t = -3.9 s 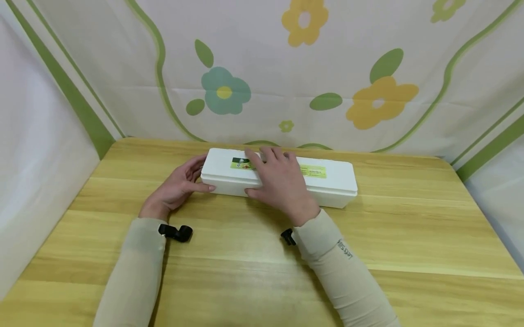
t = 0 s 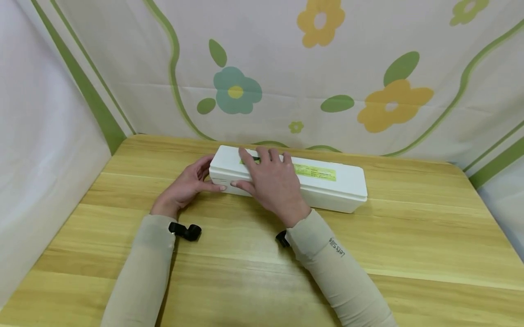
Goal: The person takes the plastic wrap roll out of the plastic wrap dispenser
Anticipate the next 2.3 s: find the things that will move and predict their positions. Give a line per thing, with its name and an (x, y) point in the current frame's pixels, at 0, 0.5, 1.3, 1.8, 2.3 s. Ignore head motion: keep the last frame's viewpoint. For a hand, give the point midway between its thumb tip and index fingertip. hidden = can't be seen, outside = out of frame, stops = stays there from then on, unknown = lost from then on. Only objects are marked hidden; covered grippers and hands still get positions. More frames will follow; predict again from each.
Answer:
right hand: (236, 167) (235, 166) (248, 172) (268, 174) (287, 176)

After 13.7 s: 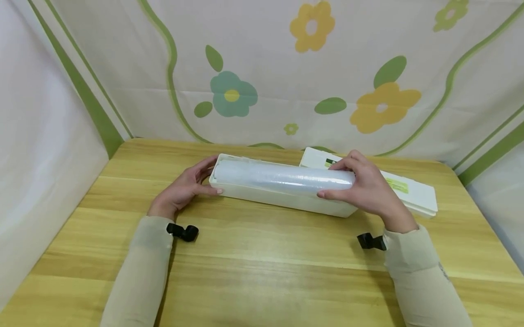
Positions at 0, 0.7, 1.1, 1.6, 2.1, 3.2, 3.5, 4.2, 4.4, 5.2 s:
plastic wrap roll: (287, 177) (289, 176) (289, 176) (290, 176) (293, 177) (298, 181) (300, 190) (312, 210) (315, 211) (327, 218)
right hand: (324, 186) (313, 182) (311, 185) (312, 185) (317, 185) (330, 190) (332, 200) (344, 218) (347, 220) (362, 227)

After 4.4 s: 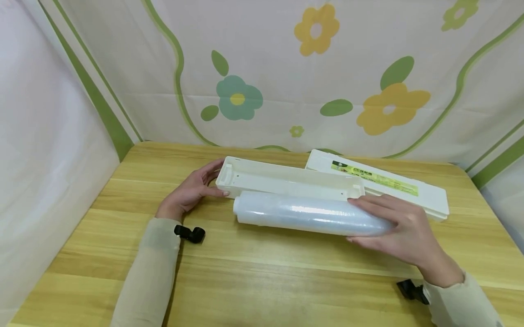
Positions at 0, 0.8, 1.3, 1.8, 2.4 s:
plastic wrap roll: (319, 214) (332, 221) (339, 225) (344, 227) (345, 227)
right hand: (353, 224) (367, 231) (376, 236) (380, 236) (379, 239)

